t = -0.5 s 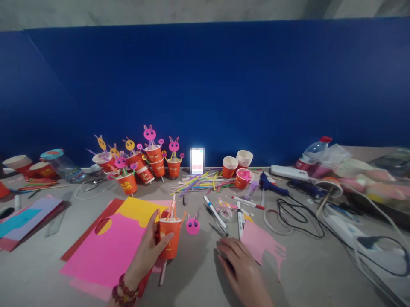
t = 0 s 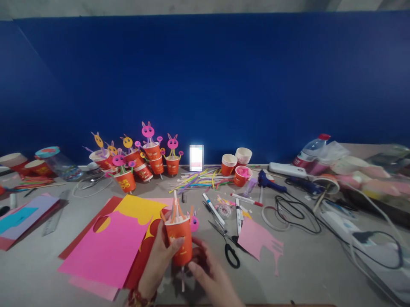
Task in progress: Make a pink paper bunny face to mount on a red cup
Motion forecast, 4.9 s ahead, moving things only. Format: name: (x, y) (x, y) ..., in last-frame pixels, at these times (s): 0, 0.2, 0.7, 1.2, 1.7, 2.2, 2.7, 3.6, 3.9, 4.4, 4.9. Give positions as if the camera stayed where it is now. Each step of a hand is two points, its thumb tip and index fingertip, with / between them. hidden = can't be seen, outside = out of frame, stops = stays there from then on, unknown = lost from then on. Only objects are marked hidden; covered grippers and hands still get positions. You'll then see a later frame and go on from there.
red paper cup with straws: (179, 240) (185, 247) (168, 242) (169, 226) (174, 226) stops
pink paper bunny face: (194, 224) (194, 224) (194, 224) (194, 224) (191, 225) (192, 224) (193, 225) (209, 233) (209, 239) (211, 235) (213, 238)
left hand: (180, 234)/(169, 212) (191, 249)/(179, 220) (172, 234)/(167, 222) (172, 219)/(160, 206) (190, 239)/(193, 231) (187, 239)/(193, 226) (189, 242)/(194, 227) (204, 241)/(199, 220) (202, 242)/(207, 230) (202, 239)/(205, 222) (203, 241)/(206, 224)
right hand: (192, 266)/(190, 239) (189, 272)/(188, 239) (192, 279)/(190, 250) (198, 230)/(200, 226) (198, 229)/(198, 221) (198, 229)/(198, 222) (199, 224)/(198, 222) (214, 241)/(215, 237) (269, 199)/(265, 197) (270, 183)/(272, 178) (295, 199)/(290, 194)

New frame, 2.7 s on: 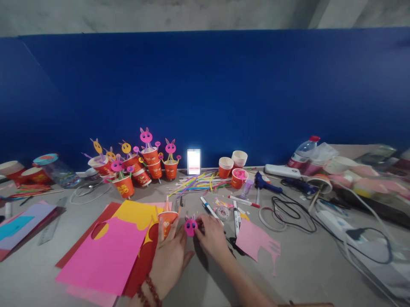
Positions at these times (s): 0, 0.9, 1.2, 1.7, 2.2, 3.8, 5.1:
pink paper bunny face: (191, 227) (206, 233) (206, 239) (208, 236) (211, 239) (211, 240) (208, 244)
blue hot glue gun: (266, 185) (266, 185) (266, 185) (264, 183) (268, 185) (297, 178) (244, 252)
left hand: (188, 245)/(193, 229) (203, 243)/(197, 222) (200, 243)/(205, 232) (200, 241)/(203, 225) (202, 243)/(205, 226) (200, 244)/(206, 234) (201, 250)/(214, 245)
right hand: (198, 226)/(196, 224) (211, 241)/(212, 238) (264, 199)/(260, 198) (266, 184)/(267, 179) (290, 198)/(285, 194) (287, 183)/(281, 183) (236, 255)/(248, 265)

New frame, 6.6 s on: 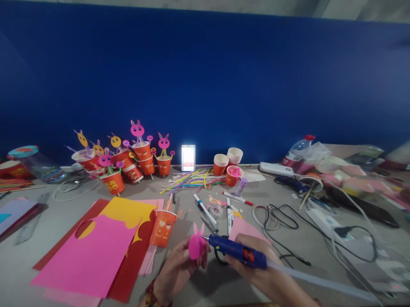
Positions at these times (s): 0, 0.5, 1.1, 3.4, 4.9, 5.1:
pink paper bunny face: (197, 246) (196, 245) (197, 245) (190, 235) (198, 241) (204, 239)
blue hot glue gun: (238, 251) (236, 250) (236, 250) (257, 180) (286, 174) (291, 188)
left hand: (190, 250)/(202, 240) (189, 250)/(201, 237) (190, 249)/(201, 238) (189, 234)/(194, 227) (198, 249)/(194, 228) (204, 251)/(204, 230)
right hand: (226, 253)/(243, 264) (225, 252)/(241, 263) (224, 253)/(242, 262) (266, 181)/(264, 176) (279, 185)/(282, 178) (282, 196)/(273, 191)

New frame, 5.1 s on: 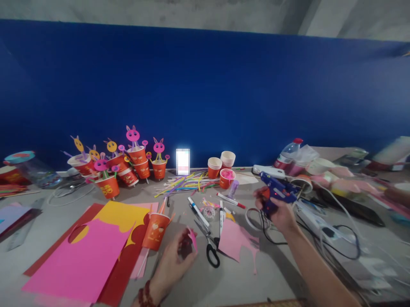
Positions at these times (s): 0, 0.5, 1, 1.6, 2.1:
pink paper bunny face: (193, 240) (203, 259) (202, 255) stops
blue hot glue gun: (276, 189) (249, 218) (244, 223) (238, 227) (238, 224)
left hand: (194, 253)/(195, 232) (198, 269)/(205, 252) (188, 243)/(190, 240) (221, 216)/(226, 219) (209, 213)/(214, 216)
right hand: (268, 197)/(261, 193) (246, 227)/(238, 231) (239, 235)/(233, 236) (232, 239)/(227, 245) (235, 236)/(229, 242)

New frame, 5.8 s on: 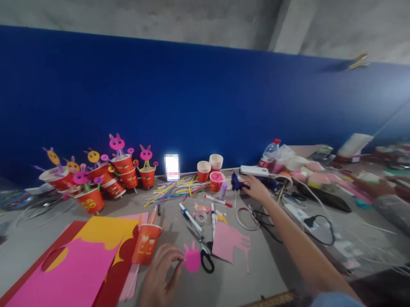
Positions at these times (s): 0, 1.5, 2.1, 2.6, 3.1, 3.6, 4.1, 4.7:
pink paper bunny face: (193, 260) (188, 262) (178, 259) (181, 250) (186, 252) (175, 261) stops
thin roll of white tape: (247, 219) (247, 219) (247, 219) (247, 219) (247, 219) (247, 219) (246, 218) (220, 247)
left hand: (179, 260)/(182, 263) (185, 268)/(184, 266) (179, 267)/(183, 257) (180, 258)/(181, 258) (171, 264)/(169, 265) (167, 287)/(173, 283) (176, 296)/(184, 283) (204, 281)/(208, 260)
right hand: (244, 186)/(241, 177) (200, 257)/(199, 258) (188, 261)/(190, 255) (193, 261)/(193, 263) (199, 263)/(196, 269) (195, 272)/(192, 276) (247, 232)/(244, 227) (232, 257)/(229, 259)

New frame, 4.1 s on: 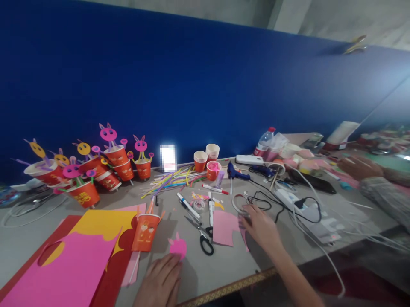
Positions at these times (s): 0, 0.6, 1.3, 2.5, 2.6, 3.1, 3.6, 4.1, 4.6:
thin roll of white tape: (242, 204) (218, 231) (187, 238) (181, 241) (181, 241) (193, 244) (234, 210) stops
small piece of white tape: hidden hidden hidden hidden hidden (218, 222) (196, 238) (179, 250) (177, 249)
left hand: (178, 278)/(184, 266) (204, 263)/(208, 243) (188, 259)/(199, 257) (177, 259)/(187, 257) (177, 258)/(187, 258) (185, 264)/(193, 267) (170, 264)/(177, 248) (173, 281)/(183, 264) (172, 279)/(182, 263)
right hand: (243, 216)/(240, 212) (231, 239)/(228, 241) (205, 249)/(202, 247) (198, 257)/(195, 261) (198, 257)/(194, 262) (220, 259)/(216, 236) (238, 218)/(233, 203) (184, 247)/(182, 251) (183, 244)/(179, 244)

